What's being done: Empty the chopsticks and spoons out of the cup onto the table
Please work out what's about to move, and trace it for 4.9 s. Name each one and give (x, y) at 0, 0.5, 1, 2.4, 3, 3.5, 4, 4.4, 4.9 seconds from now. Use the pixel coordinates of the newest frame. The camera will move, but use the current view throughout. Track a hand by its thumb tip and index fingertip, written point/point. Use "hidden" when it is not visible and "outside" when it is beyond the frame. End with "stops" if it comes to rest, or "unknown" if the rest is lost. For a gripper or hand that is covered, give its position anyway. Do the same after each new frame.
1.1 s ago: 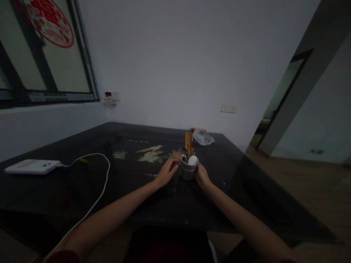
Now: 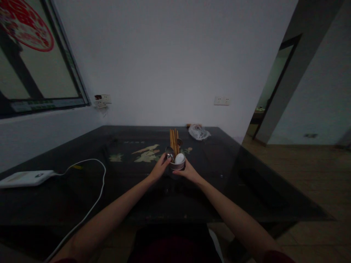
bunch of wooden chopsticks and metal spoon: (172, 146) (173, 145) (172, 145) (169, 145) (170, 147) (171, 146) (162, 137) (140, 129) (134, 148)
left hand: (172, 158)/(173, 154) (175, 155)/(176, 153) (175, 156)/(176, 152) (171, 152)/(171, 151) (173, 154)/(173, 152) (173, 153)/(173, 152) (167, 143)/(170, 147) (144, 129)/(149, 133) (134, 154)/(135, 153)

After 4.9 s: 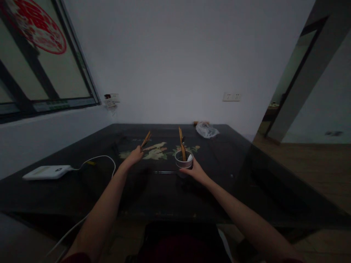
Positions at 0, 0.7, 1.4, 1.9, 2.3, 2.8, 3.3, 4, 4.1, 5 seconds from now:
bunch of wooden chopsticks and metal spoon: (142, 145) (144, 154) (144, 156) (144, 156) (145, 156) (143, 157) (144, 158) (146, 160) stops
left hand: (142, 152)/(143, 151) (146, 158)/(144, 156) (150, 157)/(146, 155) unknown

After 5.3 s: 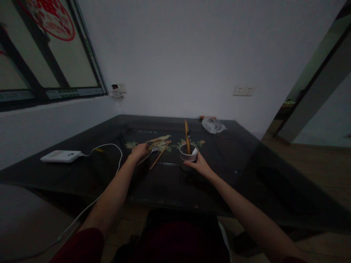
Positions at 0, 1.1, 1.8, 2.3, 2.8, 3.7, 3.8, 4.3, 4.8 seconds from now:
bunch of wooden chopsticks and metal spoon: (188, 138) (188, 138) (188, 138) (188, 138) (188, 138) (188, 138) (188, 138) (185, 135) (167, 121)
left hand: (151, 152)/(148, 150) (157, 154)/(155, 149) (157, 152)/(157, 149) (158, 151)/(159, 148) (154, 149)/(151, 148) (189, 143)/(190, 142) (192, 143)/(193, 142) (189, 135)/(191, 140) (171, 120)/(172, 123)

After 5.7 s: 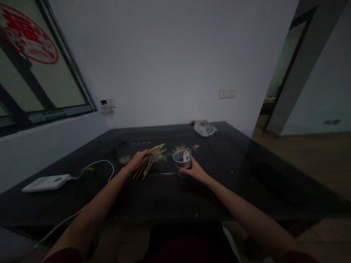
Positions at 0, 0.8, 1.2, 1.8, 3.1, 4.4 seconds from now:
bunch of wooden chopsticks and metal spoon: (144, 157) (141, 155) (139, 158) (136, 163) stops
left hand: (149, 156)/(149, 156) (139, 156)/(145, 155) unknown

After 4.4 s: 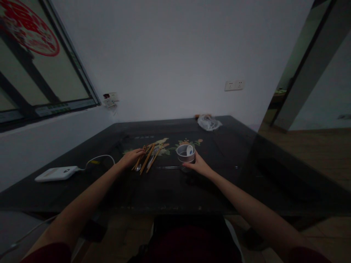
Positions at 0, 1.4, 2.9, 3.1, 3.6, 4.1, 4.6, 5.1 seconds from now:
bunch of wooden chopsticks and metal spoon: (140, 158) (138, 143) (140, 157) stops
left hand: (142, 157)/(147, 155) (140, 145)/(141, 144) (142, 152)/(141, 151) (143, 150)/(142, 150) (163, 142)/(165, 141) (190, 146)/(191, 145) (188, 150)/(190, 147) (185, 147)/(185, 147)

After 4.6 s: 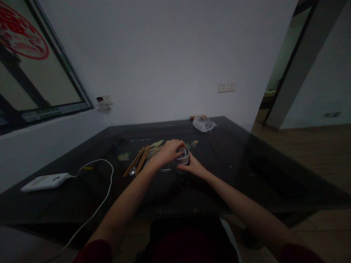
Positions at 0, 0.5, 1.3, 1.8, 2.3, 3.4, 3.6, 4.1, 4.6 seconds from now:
white ceramic spoon: (183, 153) (179, 153) (137, 148) (138, 150) (142, 151) (144, 152) stops
left hand: (183, 152)/(184, 149) (180, 149)/(179, 149) (131, 151)/(133, 145) (134, 152)/(135, 149) (138, 152)/(138, 149) (141, 153)/(141, 152) (141, 153)/(140, 153) (141, 152)/(140, 152) (138, 157)/(136, 157)

